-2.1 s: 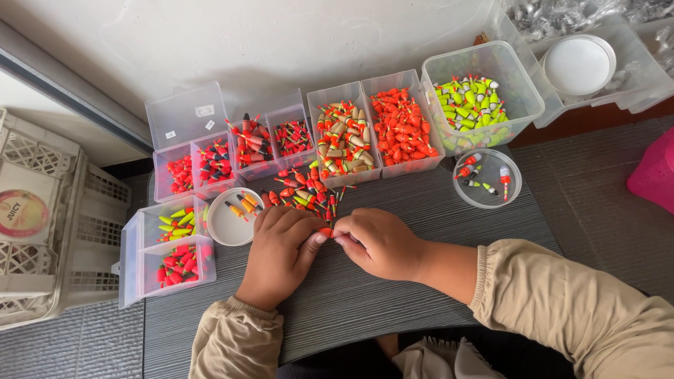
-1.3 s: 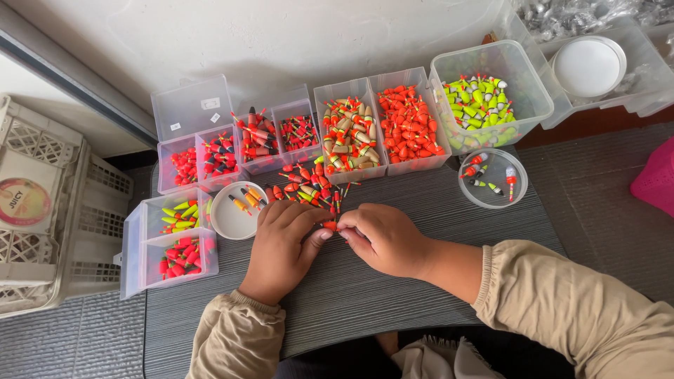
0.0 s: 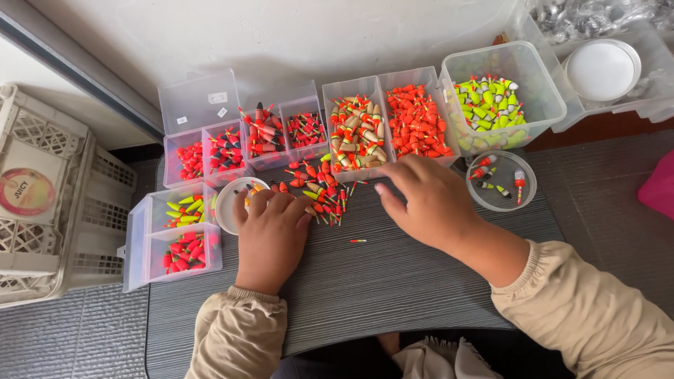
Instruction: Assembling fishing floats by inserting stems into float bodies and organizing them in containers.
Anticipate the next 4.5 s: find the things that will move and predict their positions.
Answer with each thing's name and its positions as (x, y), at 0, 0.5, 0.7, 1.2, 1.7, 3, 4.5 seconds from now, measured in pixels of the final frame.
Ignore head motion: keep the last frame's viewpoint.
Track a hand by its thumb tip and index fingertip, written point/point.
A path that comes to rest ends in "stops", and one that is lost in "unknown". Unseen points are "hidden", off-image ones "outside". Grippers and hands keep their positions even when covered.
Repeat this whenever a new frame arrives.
tan float with orange top: (319, 214) (332, 221) (337, 226) (338, 227) (339, 222) (338, 218) hidden
left hand: (303, 216)/(306, 205) (327, 224)/(332, 219) (330, 226)/(336, 218) (339, 228)/(338, 222) (337, 225)/(334, 219) (331, 219)/(330, 214) (287, 227)/(284, 217)
right hand: (381, 184)/(381, 164) (350, 230)/(345, 216) (353, 227)/(348, 221) (354, 225)/(351, 223) (355, 221)/(352, 217) (355, 216)/(352, 213) (369, 176)/(371, 149)

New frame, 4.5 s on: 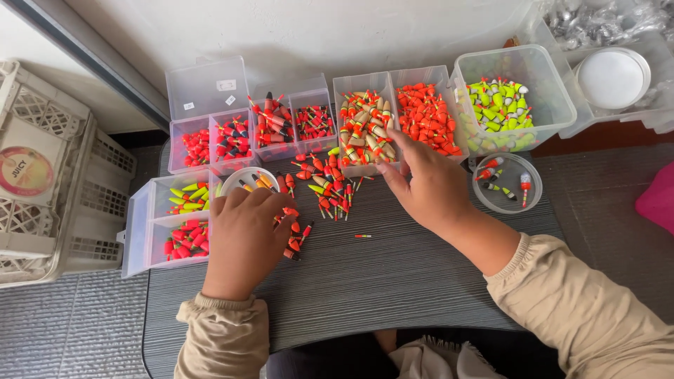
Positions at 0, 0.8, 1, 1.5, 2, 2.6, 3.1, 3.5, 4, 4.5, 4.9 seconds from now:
small red and black float: hidden (347, 228) (343, 224) (345, 219) (341, 215) (343, 218) (346, 220) (347, 219) (347, 223) stops
left hand: (293, 218)/(291, 208) (343, 231)/(343, 226) (343, 229)/(344, 223) (338, 223)/(342, 219) (330, 215)/(332, 216) (322, 208)/(325, 210) (339, 220)/(340, 223) (338, 221)/(338, 224) (340, 224)/(341, 226) (344, 228)/(345, 228) (344, 228)/(345, 229)
right hand: (380, 170)/(384, 143) (355, 226)/(347, 221) (357, 222)/(350, 223) (355, 218)/(352, 217) (346, 245)/(348, 222) (353, 227)/(363, 217) (352, 222)/(351, 216) (351, 223)/(352, 215) (350, 225)/(354, 221) (351, 227)/(354, 219) (351, 232)/(352, 219)

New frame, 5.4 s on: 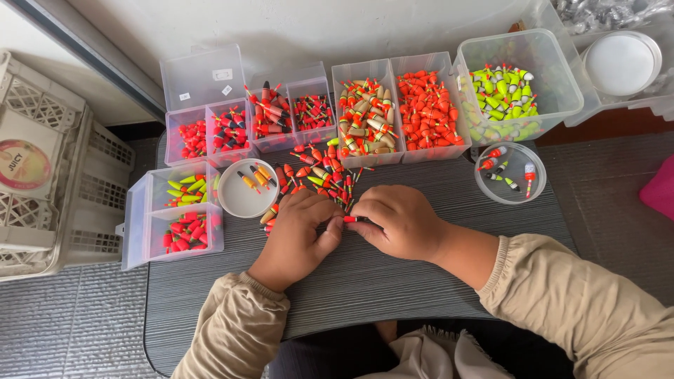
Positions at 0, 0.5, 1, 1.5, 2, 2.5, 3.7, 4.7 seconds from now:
small red and black float: (351, 219) (349, 218) (349, 219) (351, 216) (329, 150) hidden hidden hidden
tan float with yellow and red bands: hidden hidden hidden hidden hidden (259, 182) (344, 212) (340, 210)
left hand: (342, 221)/(344, 224) (342, 221)/(344, 224) (342, 222)/(345, 224) (341, 221)/(344, 222) (298, 187)/(296, 174) (270, 180)/(269, 169) (342, 212)/(337, 209) (341, 215)/(337, 205)
right hand: (349, 223)/(353, 216) (349, 220)/(351, 213) (350, 220)/(351, 214) (350, 218)/(351, 211) (334, 158)/(333, 148) (316, 182)/(323, 170) (360, 210)/(355, 210) (358, 209)/(354, 208)

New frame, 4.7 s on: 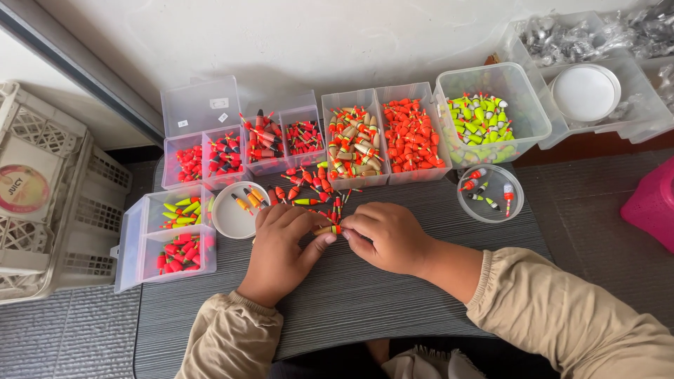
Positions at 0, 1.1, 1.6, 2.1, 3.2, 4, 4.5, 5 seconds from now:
left hand: (330, 234)/(326, 225) (330, 232)/(327, 223) (328, 230)/(327, 219) (280, 218)/(272, 206) (324, 230)/(321, 230) (321, 232)/(322, 234) stops
right hand: (347, 229)/(343, 228) (349, 228)/(346, 226) (350, 226)/(345, 225) (361, 177)/(359, 154) (336, 224)/(335, 218) (331, 234)/(331, 223) (330, 238)/(331, 222) (330, 240)/(330, 223)

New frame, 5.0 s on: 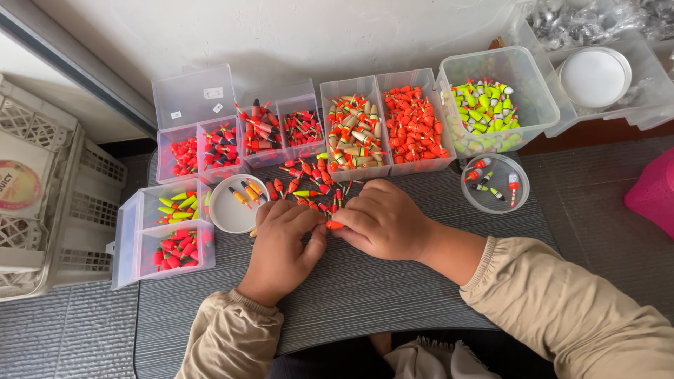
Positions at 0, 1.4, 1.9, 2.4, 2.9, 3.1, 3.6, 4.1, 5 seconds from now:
orange float: (334, 224) (335, 222) (366, 178) hidden hidden hidden hidden hidden hidden
left hand: (324, 227)/(326, 230) (327, 226)/(328, 226) (312, 207)/(313, 192) (294, 208)/(300, 202) (335, 235)/(328, 212) (332, 227)/(331, 218) (323, 222)/(327, 223) stops
right hand: (332, 233)/(331, 216) (337, 227)/(341, 216) (359, 188)/(367, 172) (376, 170)/(383, 150) (337, 230)/(328, 226) (339, 224)/(330, 221) (333, 230)/(329, 213) (334, 229)/(333, 212) (334, 228)/(334, 211)

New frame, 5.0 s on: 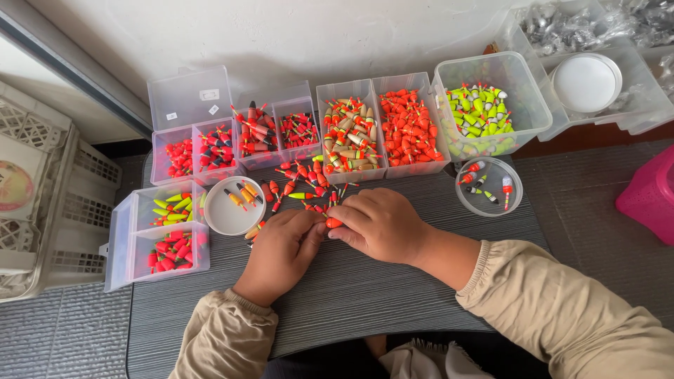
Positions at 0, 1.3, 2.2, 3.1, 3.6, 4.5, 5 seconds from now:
left hand: (320, 223)/(326, 226) (322, 222)/(325, 221) (296, 215)/(304, 206) (322, 226)/(322, 228) stops
right hand: (330, 231)/(330, 214) (330, 229)/(326, 210) (350, 193)/(347, 172) (330, 224)/(329, 216) (327, 231)/(330, 218) stops

